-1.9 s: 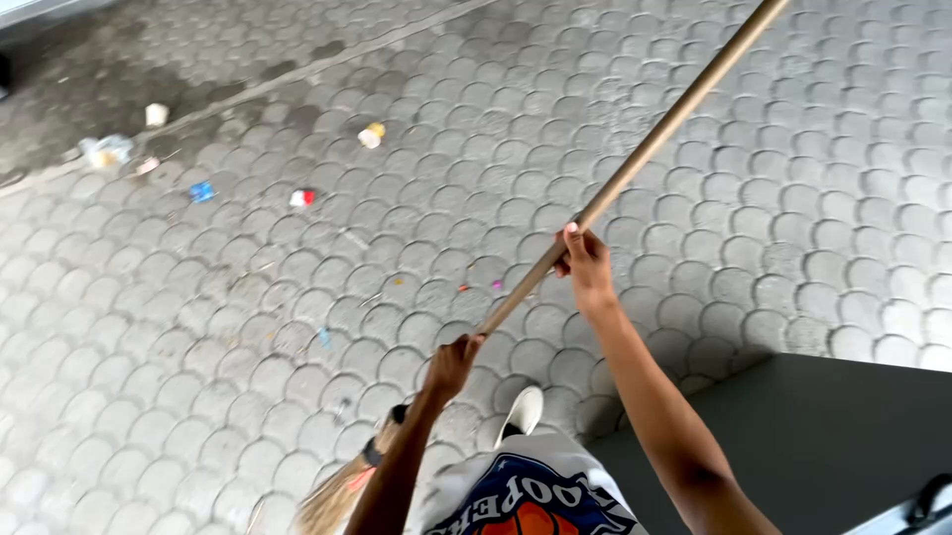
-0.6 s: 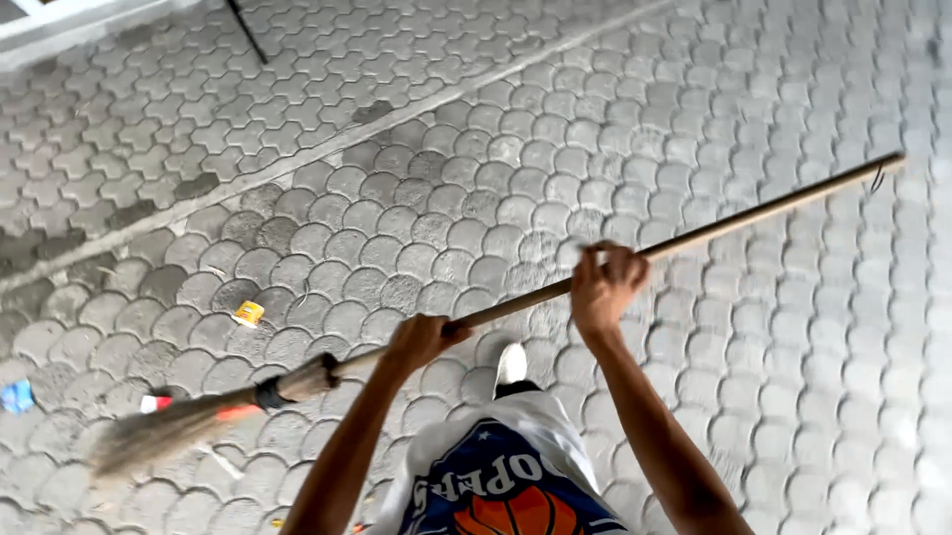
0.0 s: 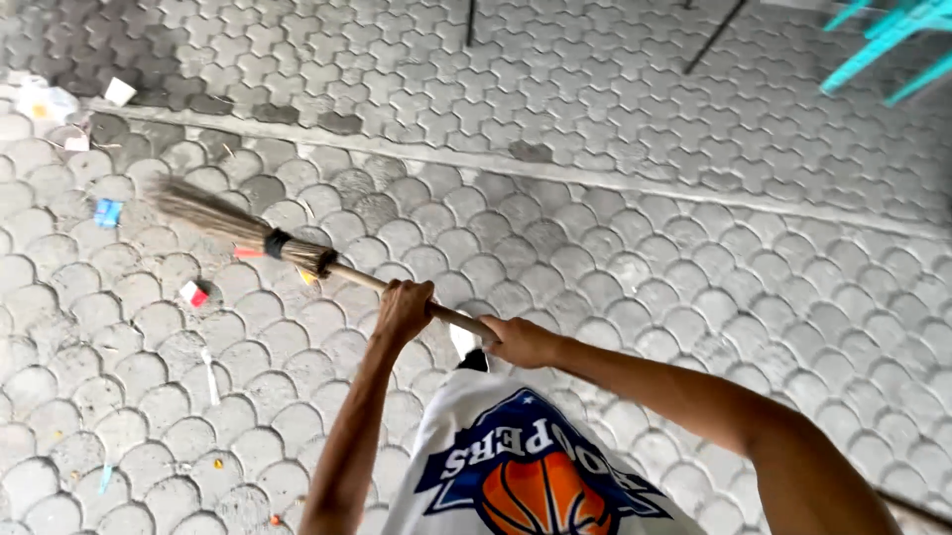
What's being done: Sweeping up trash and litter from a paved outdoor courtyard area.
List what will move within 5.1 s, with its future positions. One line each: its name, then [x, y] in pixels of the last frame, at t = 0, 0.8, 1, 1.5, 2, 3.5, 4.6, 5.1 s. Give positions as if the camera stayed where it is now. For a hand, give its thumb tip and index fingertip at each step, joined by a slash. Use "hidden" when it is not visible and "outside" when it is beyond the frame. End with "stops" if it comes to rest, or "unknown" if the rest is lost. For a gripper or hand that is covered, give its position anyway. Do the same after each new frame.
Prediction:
long-handled stick broom: [454, 318] [420, 101] [390, 67] [329, 123] outside outside outside outside
white paper cup: [119, 92] [119, 92] [119, 92] [119, 92] [119, 92] [119, 92] [119, 92] [13, 32]
crumpled clear plastic bag: [45, 101] [45, 101] [45, 101] [45, 101] [45, 101] [45, 101] [45, 101] outside
left hand: [430, 306]/[426, 302] [370, 110]/[387, 110] [341, 81]/[356, 81] [313, 161]/[321, 149] outside outside outside outside
right hand: [484, 350]/[477, 323] [431, 80]/[424, 87] [389, 42]/[381, 51] [320, 94]/[318, 109] outside outside outside outside

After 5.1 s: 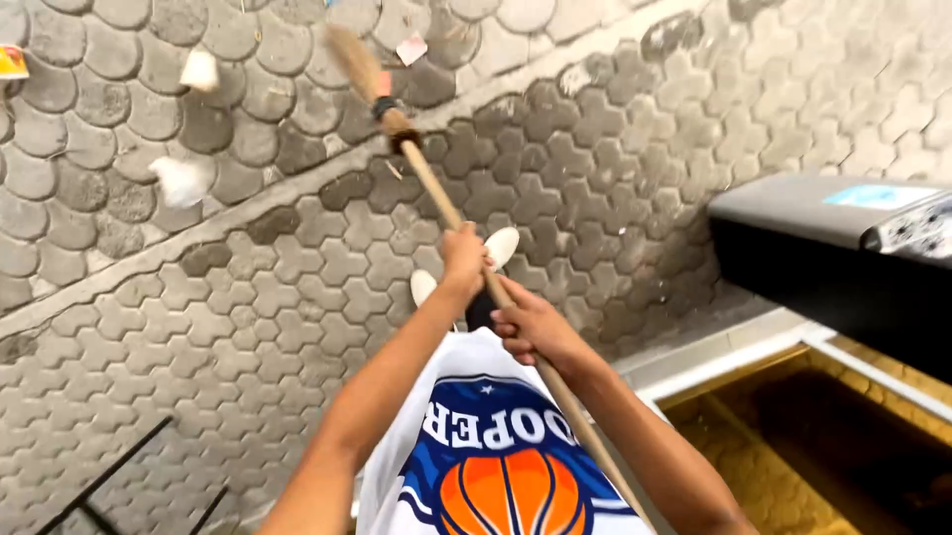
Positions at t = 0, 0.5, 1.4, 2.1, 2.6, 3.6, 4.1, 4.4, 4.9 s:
long-handled stick broom: [486, 275] [491, 321] [498, 267] [585, 196] [561, 126] [525, 17] outside outside [547, 125]
white paper cup: [199, 70] [157, 52] stops
playing card: [411, 49] [411, 49] [361, 52] hidden hidden hidden hidden hidden hidden
crumpled clear plastic bag: [181, 180] [101, 210] stops
left hand: [467, 220]/[470, 232] [486, 285]/[492, 290] [478, 229]/[492, 238] [563, 155]/[568, 164] [531, 73]/[539, 86] [524, 9]/[535, 19] outside outside [490, 94]/[499, 101]
right hand: [496, 317]/[497, 270] [497, 362]/[495, 330] [509, 317]/[504, 275] [603, 233]/[601, 190] [575, 153]/[573, 108] outside outside outside [600, 143]/[572, 111]

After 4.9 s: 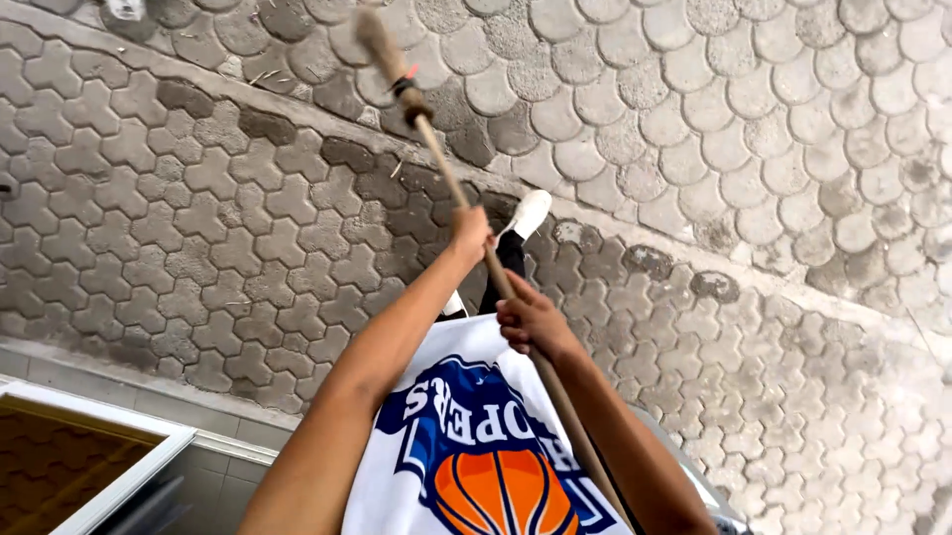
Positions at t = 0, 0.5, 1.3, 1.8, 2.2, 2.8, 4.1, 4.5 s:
long-handled stick broom: [491, 260] [514, 238] [632, 185] [596, 122] [618, 99] outside outside outside
left hand: [478, 205]/[481, 214] [507, 206]/[511, 221] [625, 171]/[619, 177] [570, 76]/[566, 89] [611, 93]/[613, 97] outside/[702, 2] outside outside
right hand: [501, 306]/[505, 269] [521, 250]/[512, 243] [662, 199]/[663, 169] [643, 132]/[635, 105] [643, 76]/[642, 61] outside outside outside

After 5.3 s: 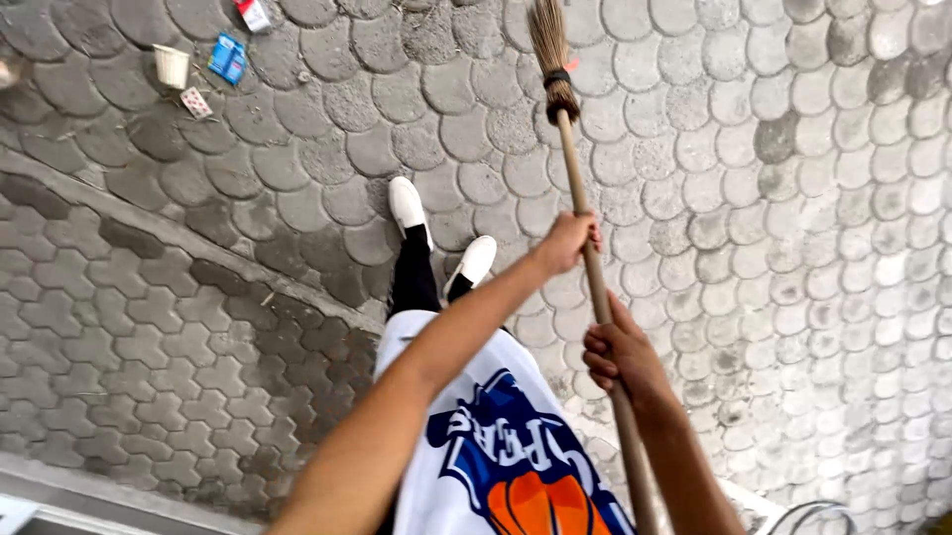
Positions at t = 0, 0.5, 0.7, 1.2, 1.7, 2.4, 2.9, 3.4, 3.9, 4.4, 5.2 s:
long-handled stick broom: [592, 265] [444, 224] [555, 221] [446, 215] [593, 235] [600, 195] [541, 100] [724, 105] [686, 19] [591, 39] outside
left hand: [596, 212]/[597, 224] [439, 175]/[441, 182] [560, 165]/[562, 176] [439, 174]/[446, 190] [608, 202]/[608, 222] [613, 157]/[614, 172] [503, 57]/[512, 75] [701, 86]/[696, 97] outside/[640, 5] [568, 33]/[567, 45] outside
right hand: [594, 331]/[606, 286] [462, 279]/[466, 237] [554, 281]/[568, 236] [452, 257]/[459, 218] [577, 280]/[599, 244] [594, 232]/[611, 201] [587, 106]/[580, 73] [781, 90]/[766, 71] [759, 13]/outside outside outside

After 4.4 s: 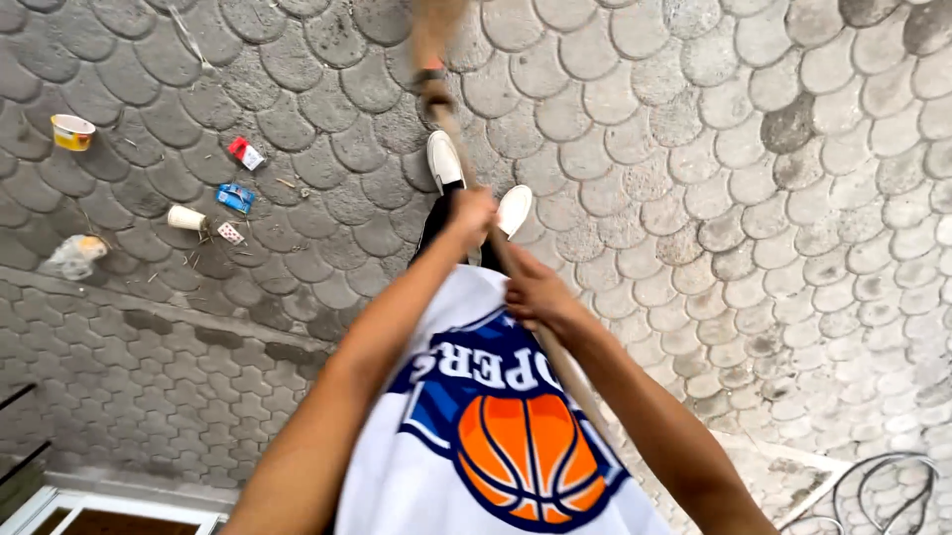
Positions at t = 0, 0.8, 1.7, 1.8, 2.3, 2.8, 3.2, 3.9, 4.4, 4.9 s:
long-handled stick broom: [495, 241] [480, 195] [493, 104] [510, 84] [705, 38] outside [662, 26] outside outside outside
left hand: [491, 193]/[494, 201] [480, 151]/[487, 162] [478, 73]/[495, 88] [479, 44]/[479, 55] outside/[684, 12] outside outside/[630, 6] outside outside outside
right hand: [515, 259]/[494, 258] [486, 218]/[476, 206] [513, 131]/[510, 91] [543, 108]/[537, 64] [748, 51]/[741, 15] [872, 26]/outside [716, 38]/outside outside outside outside

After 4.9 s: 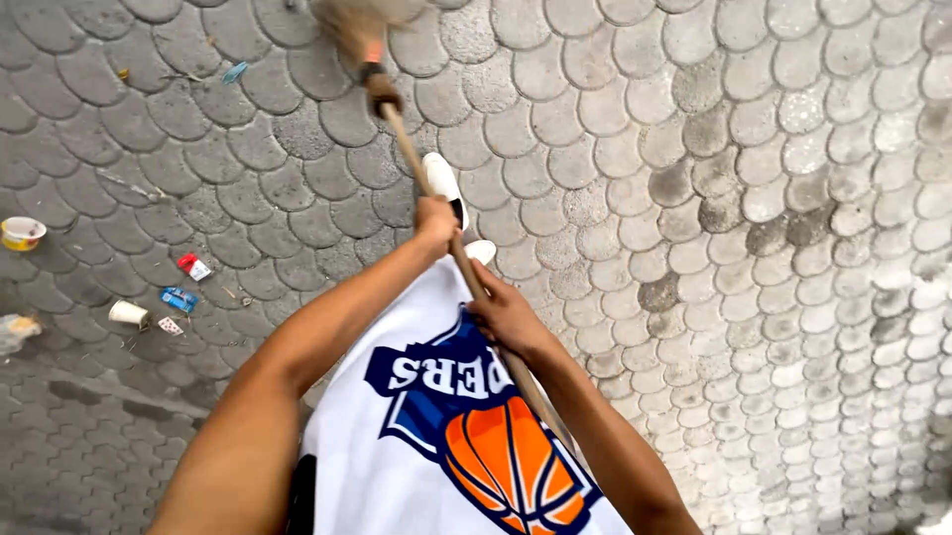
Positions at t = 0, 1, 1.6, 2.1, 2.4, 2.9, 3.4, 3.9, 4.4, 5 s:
long-handled stick broom: [457, 250] [598, 140] [665, 94] outside outside outside outside outside outside outside
left hand: [439, 197]/[444, 201] [555, 88]/[551, 96] [613, 68]/[628, 81] outside outside outside outside outside outside outside
right hand: [468, 306]/[473, 252] [648, 182]/[635, 125] [740, 117]/[717, 75] outside outside outside outside outside outside outside

